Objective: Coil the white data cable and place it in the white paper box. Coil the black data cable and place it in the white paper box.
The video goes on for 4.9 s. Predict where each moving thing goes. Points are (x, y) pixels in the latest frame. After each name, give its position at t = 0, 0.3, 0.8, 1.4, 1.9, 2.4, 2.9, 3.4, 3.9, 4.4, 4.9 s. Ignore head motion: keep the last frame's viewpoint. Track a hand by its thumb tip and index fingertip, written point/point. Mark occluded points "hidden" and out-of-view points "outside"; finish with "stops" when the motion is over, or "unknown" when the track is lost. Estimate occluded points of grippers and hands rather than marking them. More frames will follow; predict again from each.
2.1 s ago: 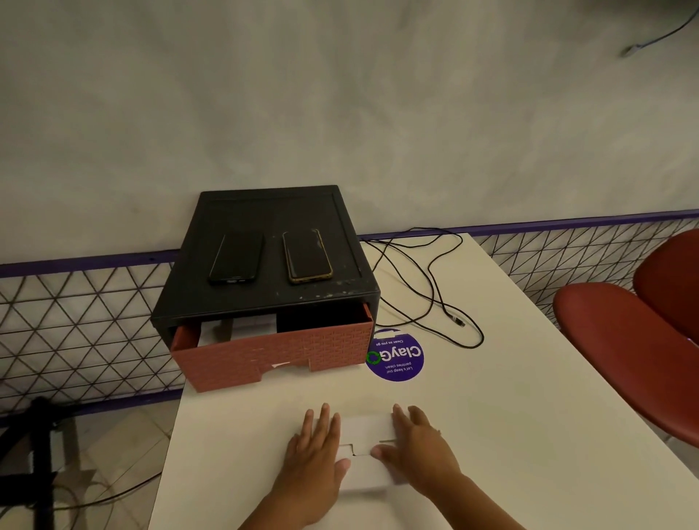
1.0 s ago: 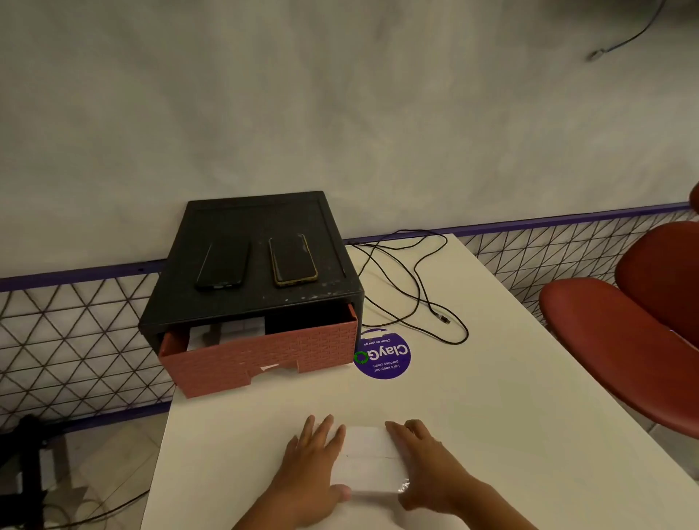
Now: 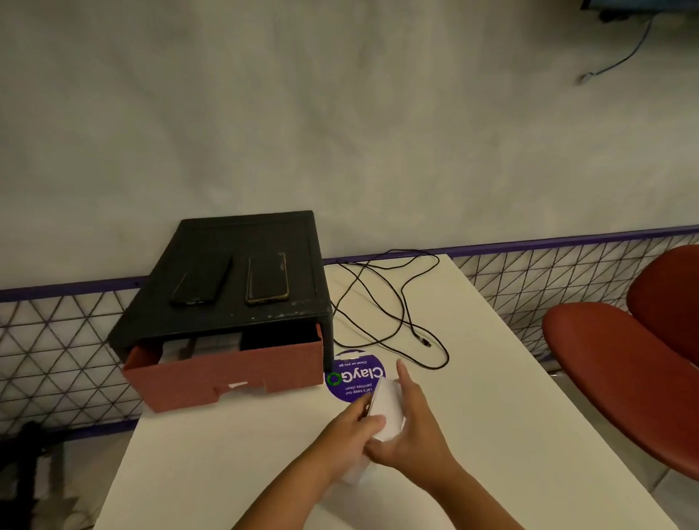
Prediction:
white paper box: (378, 424) (371, 413) (369, 420) (398, 426) (377, 429) (377, 429) (377, 429) (377, 429) (410, 449) (434, 474) (425, 484)
red plastic drawer: (226, 369) (226, 369) (226, 369) (226, 369) (231, 367) (232, 381) (221, 424) (210, 451) (204, 444) stops
left hand: (383, 415)/(392, 389) (361, 403)/(362, 376) (348, 434)/(355, 412) (297, 390)/(300, 392) (190, 361)/(234, 371) (177, 394)/(231, 401) (147, 468)/(218, 455) outside outside (398, 487)/(398, 475) (431, 490)/(411, 451)
right hand: (357, 442)/(398, 360) (348, 452)/(369, 368) (393, 449)/(382, 381) (368, 412)/(379, 352) (293, 313)/(300, 295) (296, 313)/(302, 296) (295, 313)/(302, 296) (297, 321)/(312, 295) (364, 431)/(373, 424) (410, 502)/(441, 437) (411, 515)/(443, 449)

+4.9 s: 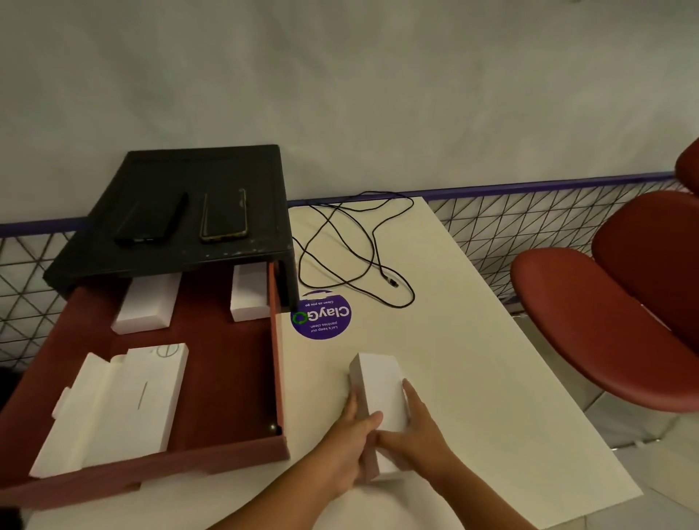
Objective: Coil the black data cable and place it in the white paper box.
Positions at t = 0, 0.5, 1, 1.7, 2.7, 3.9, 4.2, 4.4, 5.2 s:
white paper box: (380, 410) (318, 318) (235, 366) (248, 386) (250, 348) (254, 329) (250, 284) stops
red plastic drawer: (158, 377) (158, 377) (158, 377) (158, 377) (156, 379) (153, 346) (164, 335) (172, 324) (172, 309)
left hand: (384, 414)/(369, 381) (315, 314)/(302, 284) (225, 356)/(224, 350) (247, 446)/(239, 357) (247, 393)/(246, 341) (248, 300)/(244, 285) (245, 314)/(251, 299) (229, 313)/(237, 312) (259, 301)/(266, 284)
right hand: (364, 435)/(400, 379) (328, 327)/(343, 286) (269, 359)/(273, 324) (270, 359)/(275, 335) (230, 458)/(245, 408) (232, 392)/(268, 300) (249, 345)/(270, 269) (256, 323)/(271, 258) (364, 328)/(366, 320)

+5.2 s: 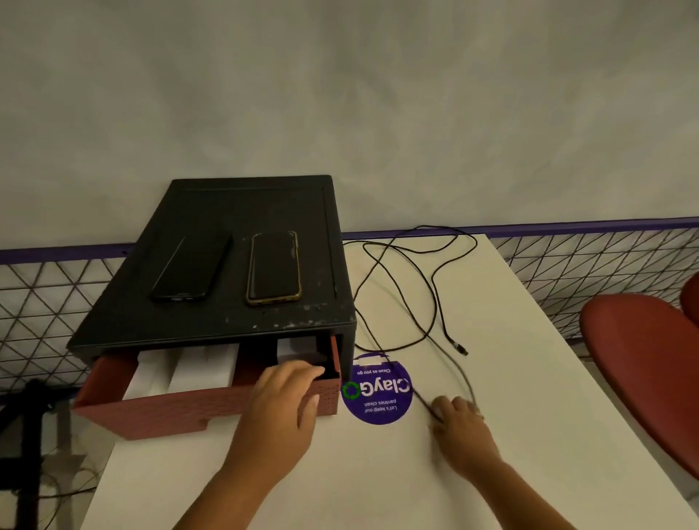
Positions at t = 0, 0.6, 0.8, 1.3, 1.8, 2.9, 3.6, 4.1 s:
black data cable: (415, 306) (410, 338) (425, 352) (433, 396) (400, 414) (452, 376) (420, 340) (399, 371)
left hand: (316, 396)/(323, 369) (449, 505)/(418, 458) (420, 516)/(429, 487) outside outside (355, 453)/(388, 512) (344, 263)/(354, 238) (374, 329)/(413, 299)
right hand: (431, 414)/(431, 399) outside outside (472, 407)/(459, 380) (476, 375)/(455, 349) (537, 301)/(541, 306) (442, 368)/(420, 382) (424, 481)/(433, 502)

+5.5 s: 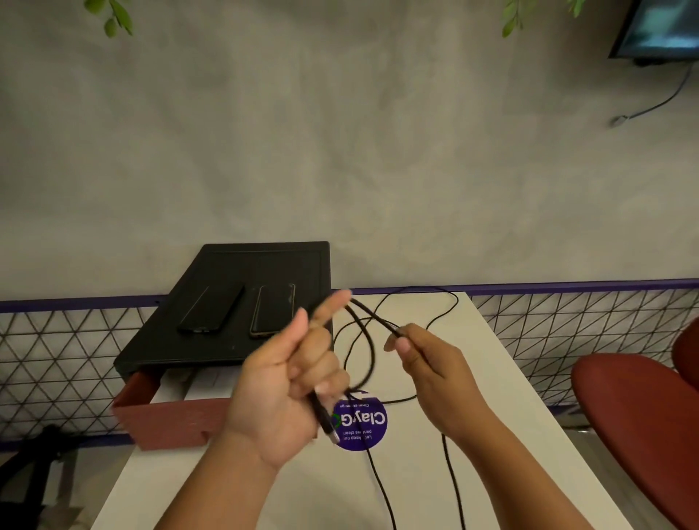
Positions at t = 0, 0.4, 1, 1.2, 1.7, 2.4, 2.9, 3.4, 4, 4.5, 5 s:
black data cable: (355, 344) (333, 372) (370, 406) (364, 395) (352, 379) (328, 377) (324, 365) (370, 377) (309, 328) (171, 312) (266, 341)
left hand: (324, 315)/(360, 296) (326, 309)/(326, 280) (360, 359)/(361, 410) (346, 348)/(333, 396) (322, 348)/(376, 340) (327, 334)/(325, 294) (339, 338)/(339, 290) (394, 376)/(388, 393) (285, 317)/(282, 349) (121, 279)/(135, 288) (221, 314)/(273, 304)
right hand: (390, 332)/(383, 353) (339, 452)/(327, 442) (362, 366)/(364, 356) (361, 364)/(358, 332) (384, 345)/(374, 345) (330, 446)/(333, 449) (325, 452)/(306, 425) (406, 366)/(401, 362) (423, 333)/(403, 331) (432, 496)/(421, 506) (399, 355)/(400, 310)

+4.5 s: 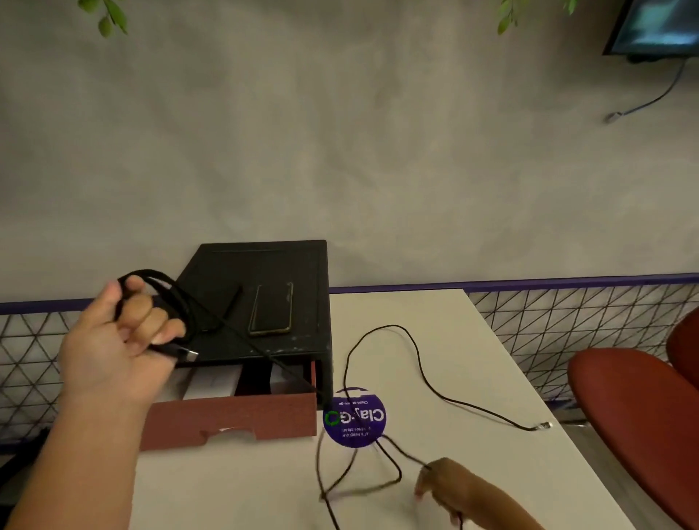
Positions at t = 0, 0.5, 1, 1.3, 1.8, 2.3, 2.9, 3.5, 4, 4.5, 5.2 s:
black data cable: (169, 311) (266, 339) (329, 373) (335, 378) (309, 350) (316, 364) (364, 376) (365, 380) (305, 331) (323, 342) (382, 381)
left hand: (120, 278)/(134, 287) (220, 313)/(272, 302) (318, 350)/(346, 343) (312, 350)/(315, 374) (269, 296)/(297, 285) (338, 362)/(329, 322) (356, 342)/(360, 376) (350, 333)/(363, 367) (280, 295)/(312, 273) (350, 338)/(357, 333) (362, 331)/(363, 384)
right hand: (431, 491)/(421, 501) (398, 351)/(398, 307) (331, 329)/(327, 337) (324, 342)/(327, 354) (329, 405)/(315, 419) (344, 388)/(345, 387) (351, 354)/(344, 331) (359, 352)/(359, 345) (392, 374)/(383, 382) (343, 463)/(319, 440) (383, 357)/(361, 367)

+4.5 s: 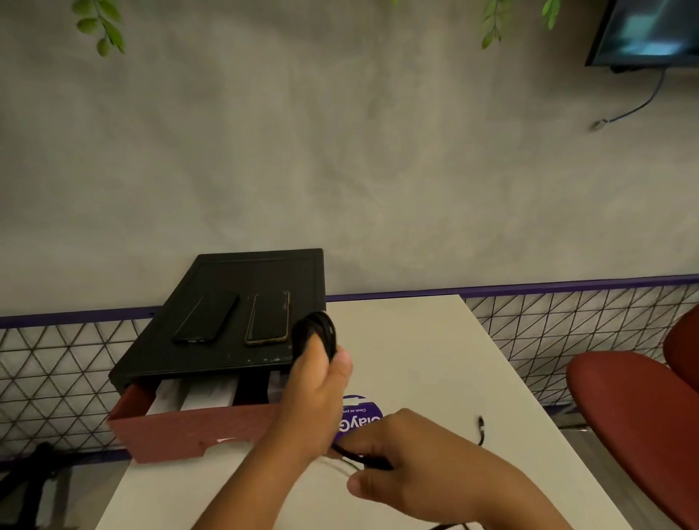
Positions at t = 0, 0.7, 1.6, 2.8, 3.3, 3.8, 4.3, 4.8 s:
black data cable: (317, 350) (373, 386) (303, 345) (311, 357) (313, 358) (251, 330) (193, 355) (165, 376)
left hand: (343, 345)/(350, 340) (351, 337)/(355, 390) (271, 301)/(305, 312) (290, 304)/(283, 344) (286, 318)/(281, 340) (208, 300)/(212, 325) (146, 332)/(146, 351) (116, 367)/(112, 376)
right hand: (337, 469)/(314, 446) (373, 363)/(354, 373) (404, 386)/(404, 373) (386, 377)/(370, 348) (336, 496)/(320, 471) (358, 466)/(362, 492) (507, 345)/(521, 375) (528, 362)/(524, 344)

